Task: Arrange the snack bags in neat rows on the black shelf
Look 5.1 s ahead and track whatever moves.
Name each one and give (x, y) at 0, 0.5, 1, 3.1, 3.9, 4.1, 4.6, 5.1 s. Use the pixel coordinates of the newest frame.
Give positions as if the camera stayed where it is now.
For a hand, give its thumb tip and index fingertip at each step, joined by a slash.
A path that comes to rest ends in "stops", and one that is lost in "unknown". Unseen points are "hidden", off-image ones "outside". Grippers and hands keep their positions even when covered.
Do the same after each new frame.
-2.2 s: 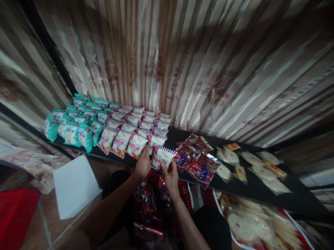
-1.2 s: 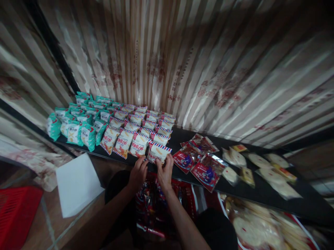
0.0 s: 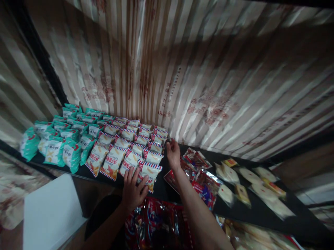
red foil snack packet: (173, 178) (173, 178) (173, 178) (193, 226) outside outside (185, 191) (181, 165)
left hand: (145, 185)/(148, 177) (147, 184)/(148, 175) (147, 183)/(148, 175) (179, 212)/(188, 207) (193, 240)/(196, 219) (194, 238)/(188, 217) (178, 188)/(177, 184) (177, 166)/(175, 158)
right hand: (167, 143)/(171, 139) (162, 140)/(166, 136) (168, 140)/(169, 138) outside outside/(210, 249) outside/(214, 238) (194, 188)/(191, 184) (185, 161)/(187, 162)

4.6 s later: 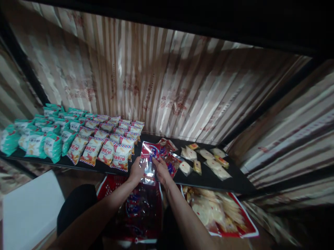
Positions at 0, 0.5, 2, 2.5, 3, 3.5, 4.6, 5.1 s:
red foil snack packet: (149, 162) (151, 148) (146, 134) (146, 137) stops
left hand: (145, 162)/(145, 160) (148, 149)/(147, 144) (146, 146)/(145, 139) (143, 154)/(144, 147) (145, 148)/(147, 143) (146, 154)/(148, 149) (131, 198)/(129, 195) (128, 203)/(129, 206)
right hand: (152, 157)/(154, 158) (154, 144)/(155, 145) (148, 135)/(148, 132) (148, 142)/(146, 140) (149, 144)/(146, 143) (149, 148)/(147, 144) (138, 207)/(137, 199) (134, 198)/(131, 195)

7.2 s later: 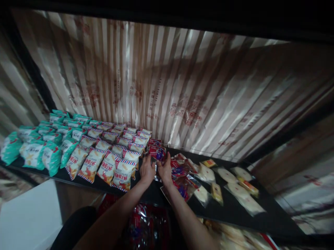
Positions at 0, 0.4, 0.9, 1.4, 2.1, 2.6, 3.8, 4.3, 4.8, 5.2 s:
red foil snack packet: (157, 158) (154, 145) (154, 143) (154, 143) (154, 142) (153, 142) (153, 139) stops
right hand: (158, 160)/(164, 153) (157, 152)/(158, 148) (156, 153)/(158, 151) (154, 153)/(156, 151) (152, 153)/(149, 149) (151, 153)/(150, 148) (151, 150)/(149, 145) (150, 148)/(150, 144) (150, 150)/(149, 145) (150, 151)/(149, 147)

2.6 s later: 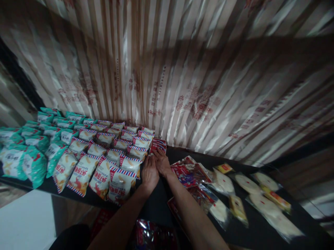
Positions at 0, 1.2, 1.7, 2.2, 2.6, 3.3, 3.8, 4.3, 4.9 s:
red foil snack packet: (158, 148) (157, 143) (158, 142) (157, 142) (157, 144) (158, 144) (163, 163) stops
left hand: (152, 167)/(154, 156) (153, 168)/(154, 155) (154, 167)/(154, 154) (154, 168)/(153, 155) (154, 171)/(154, 156) (155, 171)/(155, 158) (166, 188)/(168, 176) (188, 218)/(185, 203) (180, 197)/(178, 182)
right hand: (155, 156)/(153, 151) (154, 153)/(152, 147) (153, 151)/(153, 145) (153, 153)/(152, 147) (153, 155)/(152, 149) (153, 156)/(151, 149) (177, 166)/(174, 158) (188, 182)/(182, 164) (192, 170)/(187, 170)

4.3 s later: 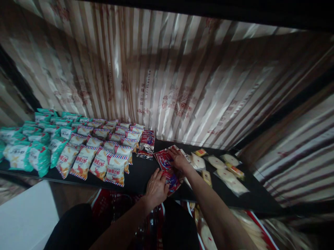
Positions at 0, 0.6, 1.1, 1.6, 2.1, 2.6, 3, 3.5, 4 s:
red foil snack packet: (166, 159) (170, 159) (164, 156) (150, 153) (152, 149) (147, 149) stops
left hand: (168, 185)/(167, 177) (164, 173)/(162, 162) (157, 158)/(160, 164) unknown
right hand: (171, 163)/(167, 151) (173, 154)/(171, 154) (165, 151)/(163, 143) (156, 161)/(152, 154) (157, 152)/(156, 147) (152, 151)/(152, 143) (149, 154)/(151, 150) (146, 150)/(145, 144) (146, 150)/(146, 143)

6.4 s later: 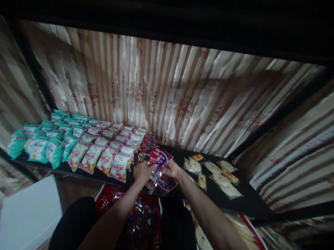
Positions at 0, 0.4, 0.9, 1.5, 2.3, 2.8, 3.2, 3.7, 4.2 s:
red foil snack packet: (157, 167) (148, 165) (149, 156) (147, 153) (147, 150) (147, 151) (147, 157) (146, 161) (146, 161)
left hand: (155, 164)/(149, 167) (147, 162)/(143, 163) (146, 160)/(144, 152) (144, 161)/(144, 155) (144, 163)/(145, 157) (146, 165)/(148, 158) (147, 170)/(148, 162) (164, 192)/(166, 179) (165, 192)/(169, 191)
right hand: (160, 153)/(156, 162) (151, 163)/(152, 163) (154, 154)/(153, 154) (152, 155)/(153, 152) (146, 155)/(146, 151) (152, 158)/(151, 154) (160, 167)/(159, 162) (181, 186)/(176, 173) (175, 189)/(168, 179)

